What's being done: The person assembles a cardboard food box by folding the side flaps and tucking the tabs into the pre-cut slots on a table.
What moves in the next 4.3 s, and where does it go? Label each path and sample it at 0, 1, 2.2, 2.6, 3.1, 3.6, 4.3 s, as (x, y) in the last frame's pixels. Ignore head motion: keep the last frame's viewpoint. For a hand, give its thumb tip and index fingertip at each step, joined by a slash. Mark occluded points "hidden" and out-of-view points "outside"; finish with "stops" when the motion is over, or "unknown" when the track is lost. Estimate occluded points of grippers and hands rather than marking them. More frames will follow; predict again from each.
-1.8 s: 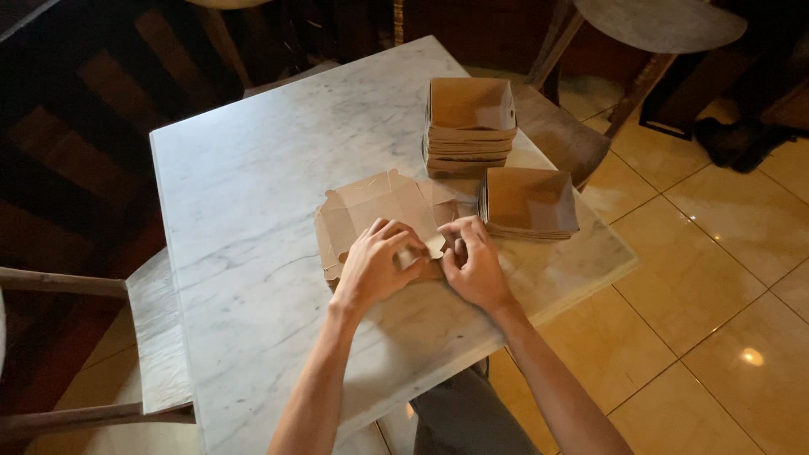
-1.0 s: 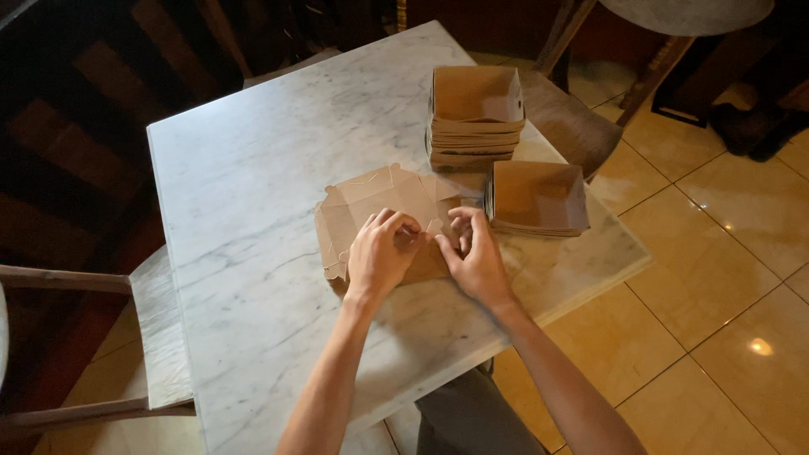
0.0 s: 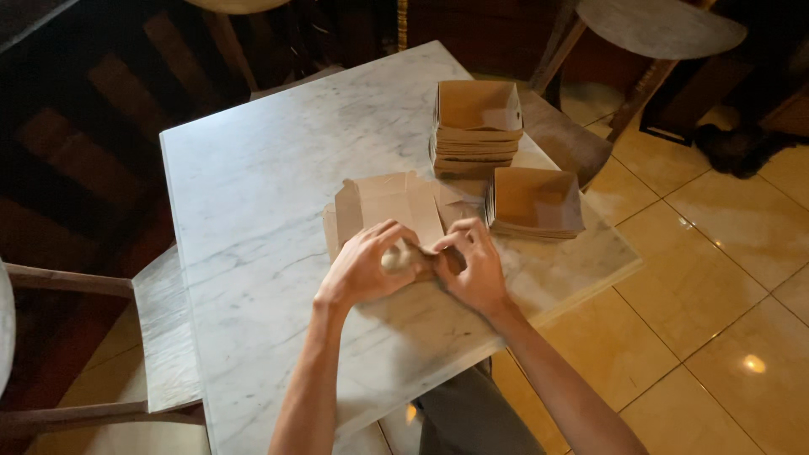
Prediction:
left hand: (413, 276)/(416, 246) (397, 275)/(397, 269) (368, 260)/(372, 253) (370, 241)/(358, 215) (376, 241)/(373, 231) (373, 241)/(357, 215) (381, 257)/(385, 259)
right hand: (437, 256)/(437, 250) (421, 262)/(414, 255) (415, 254)/(408, 247) (405, 234)/(403, 216) (385, 243)/(401, 234) (426, 235)/(422, 207) (405, 268)/(403, 249)

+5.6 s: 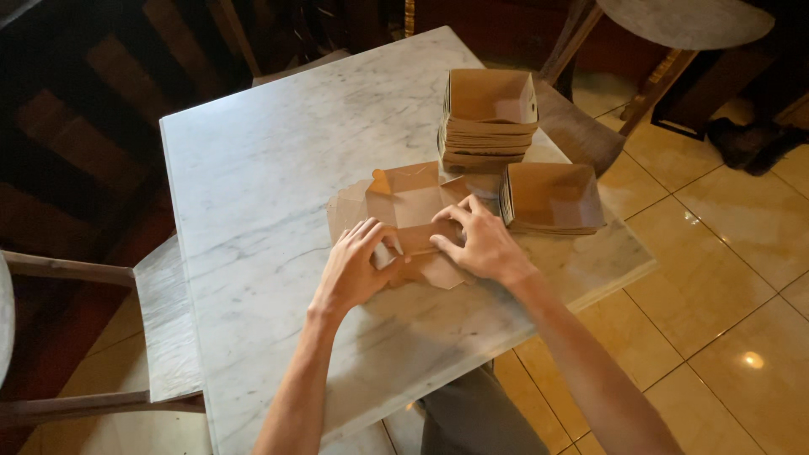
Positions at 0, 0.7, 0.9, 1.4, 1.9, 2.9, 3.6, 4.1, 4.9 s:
brown cardboard food box blank: (416, 220) (415, 219) (415, 219) (420, 224) (415, 222) (416, 222) (400, 224) stops
left hand: (402, 261)/(393, 246) (413, 257)/(409, 244) (410, 257)/(408, 244) (391, 297)/(387, 258) (381, 249)/(379, 249) (380, 261)/(381, 230) (405, 246)/(403, 242) (419, 277)/(415, 267) (418, 276)/(420, 258)
right hand: (435, 243)/(435, 224) (441, 248)/(436, 228) (451, 244)/(436, 222) (446, 279)/(444, 271) (412, 273)/(411, 266) (398, 250)/(404, 256) (470, 256)/(452, 238) (454, 240)/(458, 236) (453, 265)/(450, 245)

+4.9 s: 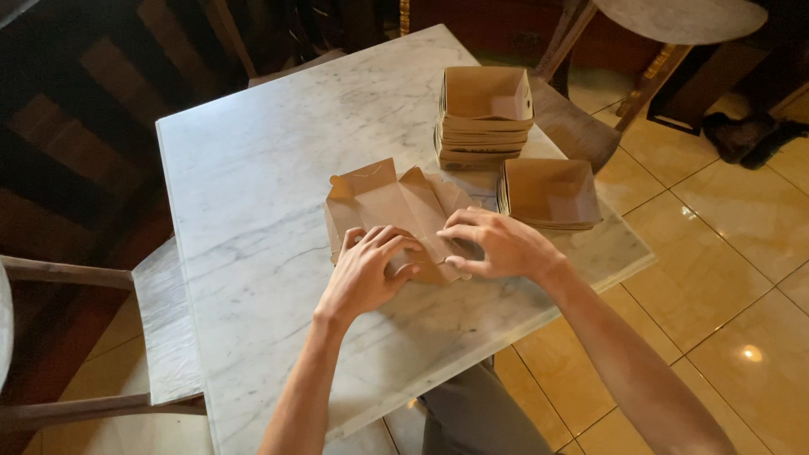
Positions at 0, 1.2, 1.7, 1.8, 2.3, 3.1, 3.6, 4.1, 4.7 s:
left hand: (416, 273)/(417, 255) (408, 247)/(403, 257) (402, 245)/(399, 246) (409, 251)/(401, 250) (420, 260)/(426, 253) (428, 277)/(431, 249) (414, 248)/(414, 243) (397, 246)/(404, 239) (397, 240)/(403, 239)
right hand: (450, 261)/(447, 241) (437, 260)/(437, 246) (442, 254)/(436, 240) (441, 236)/(441, 237) (438, 216)/(435, 212) (447, 234)/(442, 211) (442, 254)/(438, 254) (422, 246)/(422, 232) (412, 249)/(413, 238)

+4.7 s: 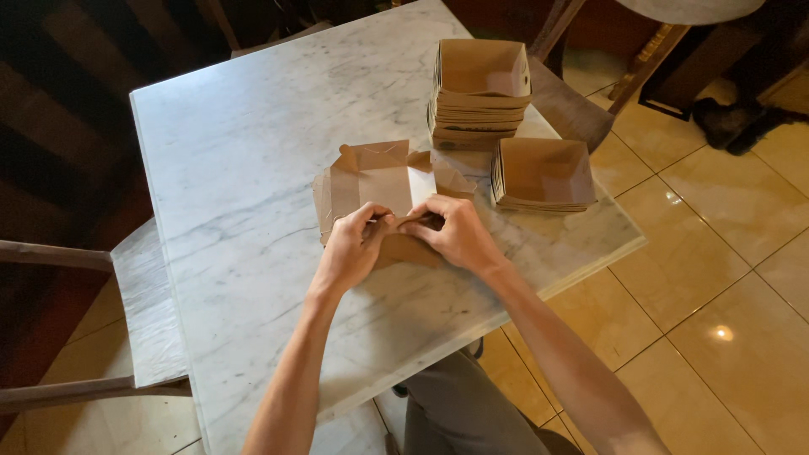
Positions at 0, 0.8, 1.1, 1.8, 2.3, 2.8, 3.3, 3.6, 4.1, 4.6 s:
brown cardboard food box blank: (384, 192) (395, 191) (391, 199) (395, 203) (392, 195) (393, 185) stops
left hand: (388, 220)/(394, 220) (389, 244)/(387, 237) (394, 253)/(398, 221) (369, 234)/(380, 226) (385, 255)/(383, 244) (389, 224)/(382, 220) (384, 225)/(374, 225) (388, 219)/(376, 224) (395, 242)/(382, 224) (389, 225)/(384, 192)
right hand: (403, 230)/(405, 219) (437, 233)/(416, 209) (422, 231)/(422, 219) (436, 240)/(426, 230) (414, 216)/(418, 215) (403, 212)/(403, 207) (408, 206)/(405, 210) (405, 210)/(405, 213) (405, 221)/(402, 209) (454, 227)/(426, 201)

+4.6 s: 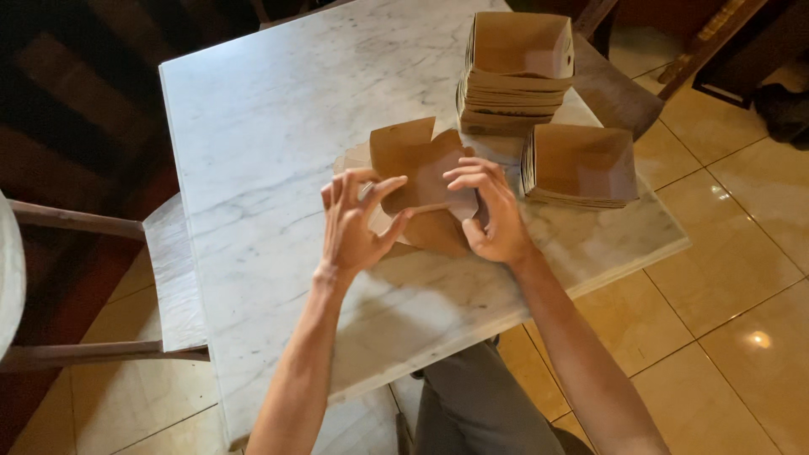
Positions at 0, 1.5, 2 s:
left hand: (410, 214)/(406, 179) (425, 218)/(428, 220) (424, 218)/(427, 221)
right hand: (478, 219)/(450, 191) (465, 225)/(451, 214) (466, 225)/(451, 214)

